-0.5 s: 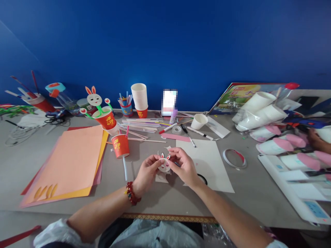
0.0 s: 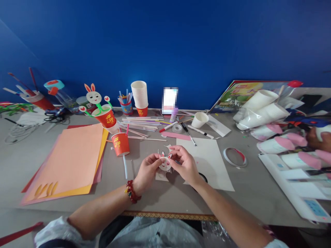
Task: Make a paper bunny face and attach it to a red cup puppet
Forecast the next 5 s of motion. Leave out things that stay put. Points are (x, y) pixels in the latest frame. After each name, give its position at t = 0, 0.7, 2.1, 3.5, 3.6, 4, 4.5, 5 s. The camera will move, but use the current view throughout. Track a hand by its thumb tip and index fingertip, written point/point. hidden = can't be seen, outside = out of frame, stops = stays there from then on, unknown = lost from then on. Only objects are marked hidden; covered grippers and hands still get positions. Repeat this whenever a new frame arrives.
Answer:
left hand: (165, 158)/(163, 159) (165, 157)/(163, 159) (166, 158)/(164, 160) (164, 158)/(163, 159) (163, 157)/(163, 159) (163, 158)/(163, 153) (160, 156)/(158, 149) (157, 153)/(155, 156)
right hand: (168, 159)/(170, 149) (168, 159)/(170, 151) (169, 160)/(171, 151) (169, 159)/(171, 151) (170, 158)/(171, 150) (170, 158)/(172, 149) (168, 159)/(172, 162) (170, 157)/(173, 160)

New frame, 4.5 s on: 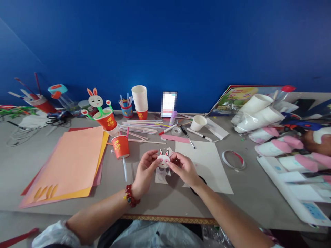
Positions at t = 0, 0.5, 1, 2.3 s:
left hand: (160, 159)/(157, 152) (156, 155)/(154, 159) (161, 158)/(158, 158) (161, 158)/(159, 161)

